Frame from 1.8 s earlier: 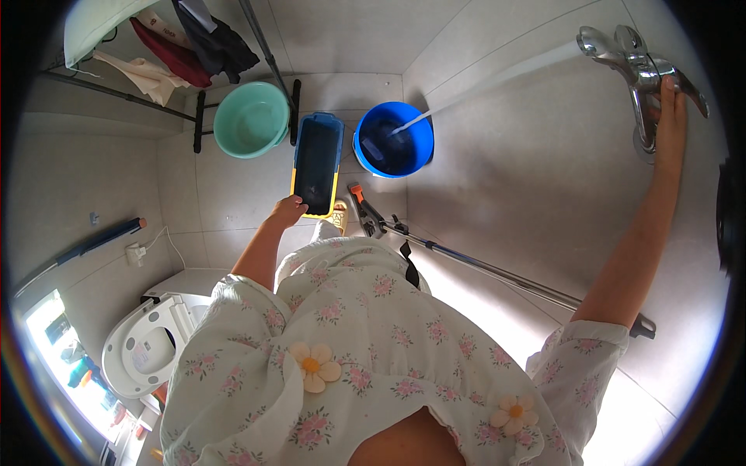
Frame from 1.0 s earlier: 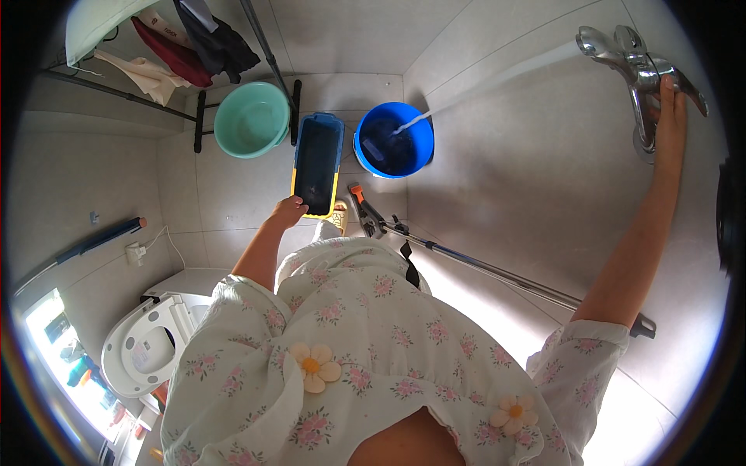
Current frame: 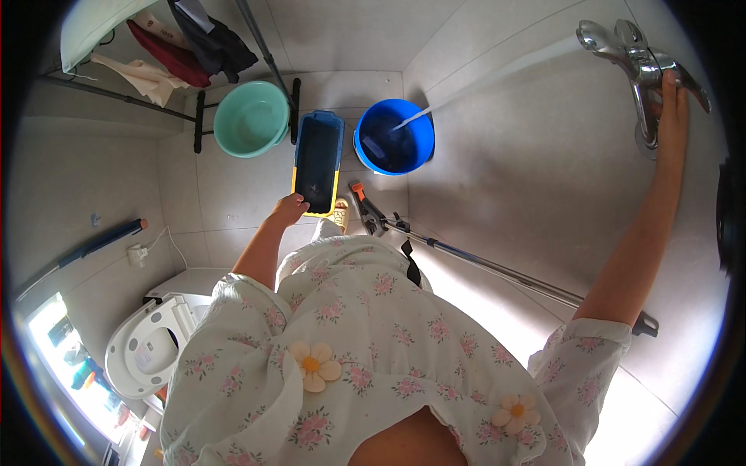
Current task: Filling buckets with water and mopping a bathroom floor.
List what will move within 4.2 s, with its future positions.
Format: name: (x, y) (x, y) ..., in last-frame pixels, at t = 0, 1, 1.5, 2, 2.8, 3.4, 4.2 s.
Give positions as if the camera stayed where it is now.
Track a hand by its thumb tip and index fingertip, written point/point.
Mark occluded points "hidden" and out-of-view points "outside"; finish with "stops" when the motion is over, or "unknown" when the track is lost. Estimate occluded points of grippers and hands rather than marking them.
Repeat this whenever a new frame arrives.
metal mop with gray and orange head: (494, 268) (494, 268) (494, 268) (506, 252) (492, 299) (497, 289) (497, 289)
left hand: (308, 205)/(301, 199) (307, 208)/(300, 203) (293, 220)/(286, 213) (268, 286)/(261, 278) (260, 301)/(254, 294) (277, 297)/(270, 287) (279, 295)/(272, 285)
right hand: (667, 73)/(661, 73) (668, 72)/(663, 73) (620, 203)/(646, 185) (519, 269)/(530, 251) (515, 296)/(507, 304) (416, 317)/(426, 308) (411, 305)/(413, 300)

